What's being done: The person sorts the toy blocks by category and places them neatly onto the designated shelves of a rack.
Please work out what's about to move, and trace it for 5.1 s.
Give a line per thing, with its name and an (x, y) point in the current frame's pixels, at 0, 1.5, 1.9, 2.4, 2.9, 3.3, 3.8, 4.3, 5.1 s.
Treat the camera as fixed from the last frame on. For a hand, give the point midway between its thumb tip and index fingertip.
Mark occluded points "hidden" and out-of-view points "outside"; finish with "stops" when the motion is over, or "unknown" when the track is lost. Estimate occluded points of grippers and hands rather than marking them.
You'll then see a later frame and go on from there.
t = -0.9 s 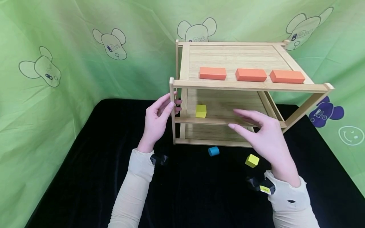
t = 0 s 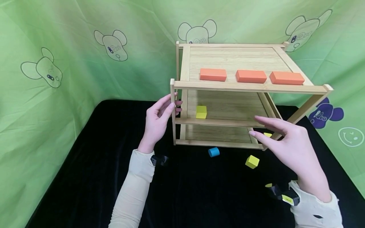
yellow cube block: (252, 162) (252, 162) (252, 162) (252, 161) (252, 160) (252, 158) (251, 156) (251, 153) (248, 149)
right hand: (264, 126) (263, 157) (263, 161) (263, 163) (262, 161) (262, 159) (261, 156) (261, 153) (258, 150)

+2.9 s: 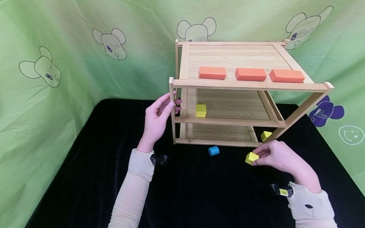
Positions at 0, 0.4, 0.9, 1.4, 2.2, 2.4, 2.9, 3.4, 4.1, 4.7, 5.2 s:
yellow cube block: (252, 158) (252, 157) (251, 154) (251, 152) (248, 148) (247, 147) (246, 146) (248, 145) (251, 141) (248, 135) (244, 131)
right hand: (262, 160) (262, 158) (261, 155) (261, 152) (258, 149) (258, 148) (258, 148) (261, 147) (265, 143) (263, 137) (258, 133)

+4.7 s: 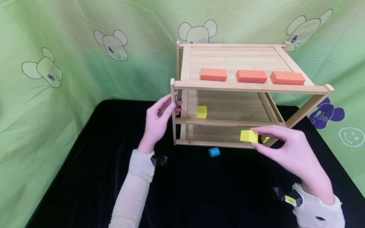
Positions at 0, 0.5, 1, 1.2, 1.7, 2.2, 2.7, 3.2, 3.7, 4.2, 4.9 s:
yellow cube block: (249, 136) (245, 132) (243, 128) (242, 126) (239, 121) (236, 117) (233, 114) stops
right hand: (263, 139) (259, 134) (257, 130) (255, 127) (252, 123) (250, 119) (246, 115) (244, 114) (243, 113) (243, 114) (252, 115)

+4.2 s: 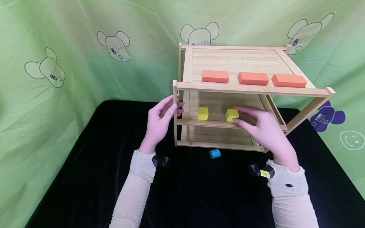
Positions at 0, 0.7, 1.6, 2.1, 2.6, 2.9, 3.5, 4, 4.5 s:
right hand: (244, 115) (254, 116) (268, 116) (282, 116) (299, 115) (314, 114) (345, 113) (352, 114) (332, 117)

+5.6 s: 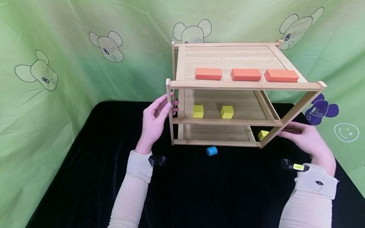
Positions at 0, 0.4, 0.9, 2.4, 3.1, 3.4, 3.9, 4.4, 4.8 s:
yellow cube block: (263, 135) (263, 135) (263, 135) (291, 124) (301, 117) (305, 115) (312, 109) (320, 106) (329, 104)
right hand: (287, 129) (280, 133) (277, 134) (298, 122) (310, 116) (315, 114) (324, 109) (334, 107) (343, 106)

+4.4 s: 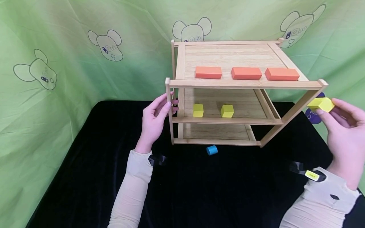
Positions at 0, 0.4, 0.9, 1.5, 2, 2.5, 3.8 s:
yellow cube block: (321, 104) (330, 103) (339, 102) (339, 103) (332, 105) (322, 106) (275, 108)
right hand: (335, 106) (344, 105) (352, 102) (353, 104) (345, 107) (337, 108) (291, 110)

